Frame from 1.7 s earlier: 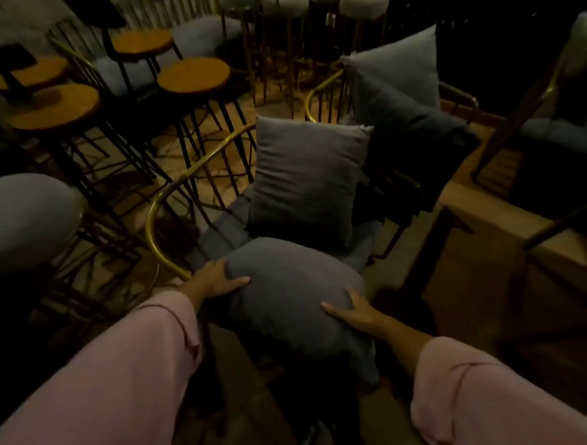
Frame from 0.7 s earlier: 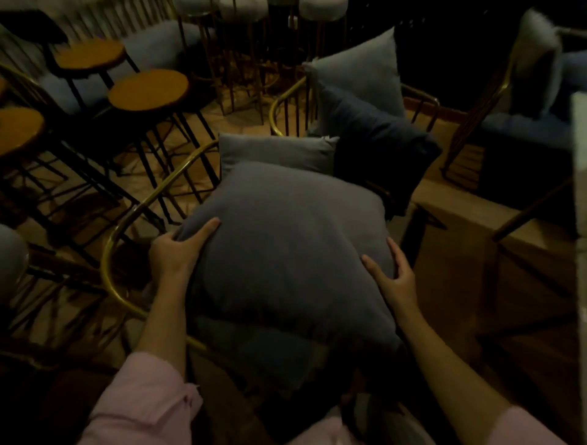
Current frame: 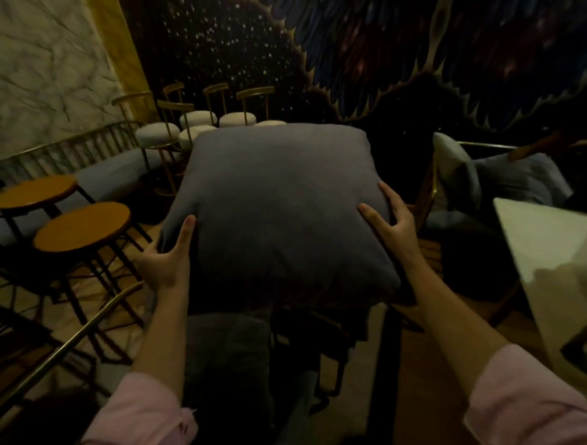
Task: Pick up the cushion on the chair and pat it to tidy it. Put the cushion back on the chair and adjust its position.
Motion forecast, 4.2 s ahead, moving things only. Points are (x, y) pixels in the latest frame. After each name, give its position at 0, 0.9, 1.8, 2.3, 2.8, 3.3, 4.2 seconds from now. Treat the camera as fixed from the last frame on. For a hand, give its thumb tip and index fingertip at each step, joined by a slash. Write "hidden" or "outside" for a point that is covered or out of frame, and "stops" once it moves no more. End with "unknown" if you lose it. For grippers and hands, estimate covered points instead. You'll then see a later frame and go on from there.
dark blue-grey cushion: (283, 216) (281, 238) (274, 217) (274, 217) (274, 217) (274, 217) hidden
light grey cushion: (227, 376) (227, 376) (227, 376) (207, 310) (198, 325) (190, 329) (196, 424)
left hand: (188, 218)/(182, 235) (264, 192)/(236, 212) (214, 320)/(162, 340) (203, 419)/outside (176, 400)/(195, 404) (156, 411)/(177, 405) outside
right hand: (361, 206)/(380, 181) (315, 187)/(322, 185) (253, 244)/(240, 224) (215, 308)/(219, 275) (208, 315)/(211, 272) (202, 311)/(207, 277) (237, 391)/(238, 350)

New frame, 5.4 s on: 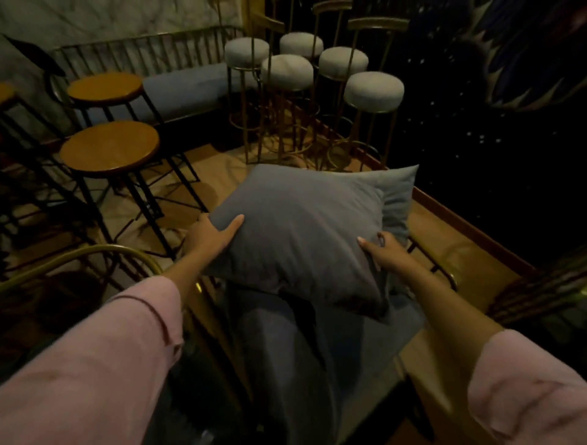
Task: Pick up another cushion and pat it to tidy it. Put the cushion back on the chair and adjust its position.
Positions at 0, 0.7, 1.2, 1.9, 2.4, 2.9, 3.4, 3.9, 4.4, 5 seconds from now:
dark blue-grey cushion: (298, 237) (288, 244) (152, 243) outside outside outside stops
dark blue-grey cushion: (280, 367) (280, 367) (280, 367) (280, 367) (280, 367) (280, 367) (280, 367) (279, 341) (265, 349) (249, 360)
left hand: (243, 214)/(212, 220) (226, 192)/(211, 207) outside outside outside outside (156, 315)/(153, 314) (282, 316)/(231, 313) (249, 317)/(228, 314) (230, 323)/(202, 325)
right hand: (356, 235)/(377, 232) (363, 201)/(370, 209) (193, 195)/(229, 172) outside outside/(50, 261) (72, 299)/(105, 275) (274, 288)/(282, 278) (311, 354)/(318, 343) (309, 343)/(315, 343) (320, 329)/(310, 350)

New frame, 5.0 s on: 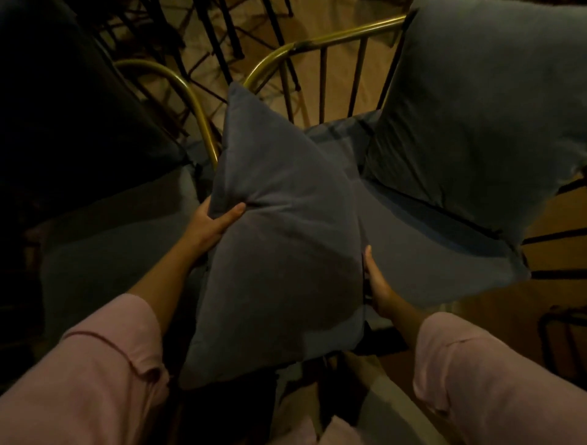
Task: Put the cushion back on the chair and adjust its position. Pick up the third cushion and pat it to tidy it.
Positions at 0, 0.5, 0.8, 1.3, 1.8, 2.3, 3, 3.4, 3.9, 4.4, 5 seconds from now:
dark blue-grey cushion: (280, 243) (290, 260) (293, 296) outside outside outside hidden hidden hidden hidden hidden
light grey cushion: (477, 115) (477, 115) (477, 115) (477, 115) (477, 115) (477, 115) (479, 122) (468, 130) (460, 131) (434, 161) (393, 224)
left hand: (251, 201)/(229, 191) (187, 235)/(184, 227) (168, 253)/(183, 262) (39, 314)/(25, 313) (2, 304)/outside (58, 251)/outside (339, 160)/(313, 125) (431, 91)/(383, 110) (428, 58)/(397, 88) (379, 125)/(363, 139) (350, 222)/(323, 232)
right hand: (368, 245)/(348, 261) (372, 240)/(360, 261) (354, 225)/(366, 221) (180, 256)/(229, 156) (79, 308)/(82, 236) (156, 268)/(166, 206) (510, 208)/outside (571, 139)/outside (561, 126)/outside (559, 122)/(571, 118) (450, 197)/(469, 184)

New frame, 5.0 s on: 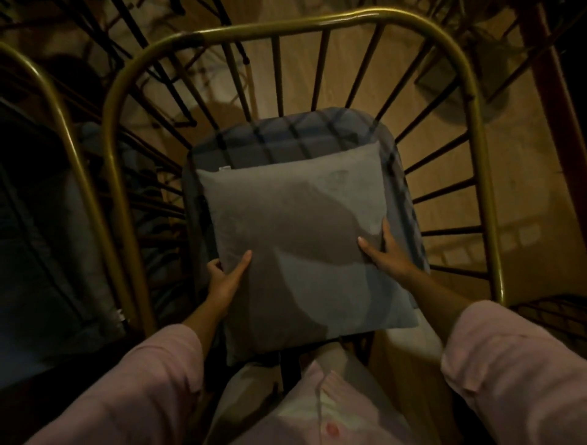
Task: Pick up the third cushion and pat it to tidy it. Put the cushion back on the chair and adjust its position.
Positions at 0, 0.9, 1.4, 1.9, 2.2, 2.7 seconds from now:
light grey cushion: (307, 248) (303, 233) stops
left hand: (249, 254)/(226, 258) outside outside outside outside outside
right hand: (354, 235)/(382, 215) (61, 231)/(94, 202) outside outside (6, 161)/(83, 131) outside

